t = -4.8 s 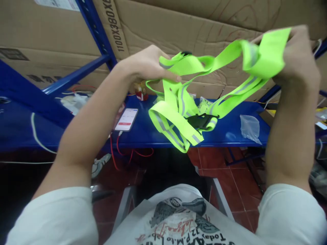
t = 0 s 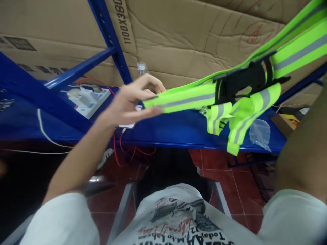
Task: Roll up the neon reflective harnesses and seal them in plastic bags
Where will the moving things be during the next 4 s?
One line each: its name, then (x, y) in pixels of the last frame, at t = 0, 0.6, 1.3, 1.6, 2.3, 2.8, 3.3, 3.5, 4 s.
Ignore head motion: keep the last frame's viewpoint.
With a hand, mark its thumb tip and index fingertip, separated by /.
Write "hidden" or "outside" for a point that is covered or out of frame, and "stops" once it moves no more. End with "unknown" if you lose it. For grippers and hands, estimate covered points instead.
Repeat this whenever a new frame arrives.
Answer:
neon reflective harness with black buckle: (240, 92) (187, 108) (185, 119) (186, 123) stops
left hand: (165, 115)/(159, 112) (168, 80)/(156, 74) (182, 97)/(183, 98) (191, 113)/(188, 112) (185, 123)/(182, 119) (181, 114)/(184, 111) (184, 119)/(181, 108) (184, 123)/(183, 107) (182, 123)/(181, 112)

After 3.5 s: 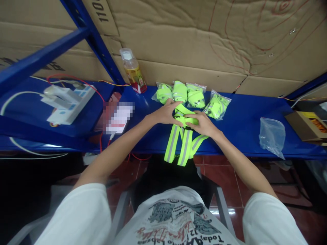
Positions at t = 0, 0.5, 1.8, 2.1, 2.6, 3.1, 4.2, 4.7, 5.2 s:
neon reflective harness with black buckle: (182, 129) (184, 129) (185, 133) (186, 132) (190, 132) (184, 132) (181, 130) (183, 126) (183, 130)
left hand: (182, 127)/(182, 106) (181, 126)/(179, 113) (177, 126)/(184, 123) (181, 126)/(182, 108) (177, 118)/(188, 111) (183, 133)/(190, 128) (174, 128)/(173, 115) (179, 123)/(180, 113) (176, 128)/(182, 121)
right hand: (186, 123)/(184, 116) (186, 127)/(186, 116) (189, 125)/(191, 109) (193, 127)/(190, 113) (194, 128)/(191, 113) (198, 128)/(192, 125) (186, 129)/(194, 127) (193, 126)/(190, 128) (191, 135)/(191, 121)

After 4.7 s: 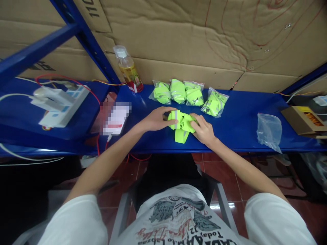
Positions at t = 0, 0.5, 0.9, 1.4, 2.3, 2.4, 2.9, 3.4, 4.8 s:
neon reflective harness with black buckle: (182, 125) (182, 128) (182, 129) (184, 128) (192, 130) (196, 129) (260, 121) (275, 118) (190, 136)
clear plastic zip bag: (269, 131) (269, 131) (269, 131) (269, 131) (269, 131) (269, 131) (269, 131) hidden (177, 108)
left hand: (179, 122)/(179, 111) (175, 127)/(181, 120) (180, 127)/(177, 124) (183, 133)/(184, 117) (189, 137)/(183, 129) (194, 135)/(189, 127) (277, 96)/(258, 104) (263, 98)/(261, 99) (176, 122)/(179, 121)
right hand: (193, 124)/(189, 126) (190, 133)/(190, 119) (185, 133)/(187, 124) (187, 137)/(190, 117) (191, 142)/(188, 119) (196, 140)/(192, 119) (252, 126)/(257, 118) (267, 125)/(277, 111) (190, 143)/(187, 137)

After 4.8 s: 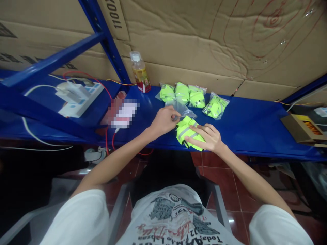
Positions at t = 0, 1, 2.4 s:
neon reflective harness with black buckle: (191, 133) (187, 126) (193, 112)
clear plastic zip bag: (180, 109) (166, 110) (191, 83)
left hand: (179, 119)/(181, 119) (177, 131)/(184, 122) (184, 116)/(183, 105)
right hand: (190, 139)/(187, 134) (194, 127)/(180, 129) (192, 109)/(198, 101)

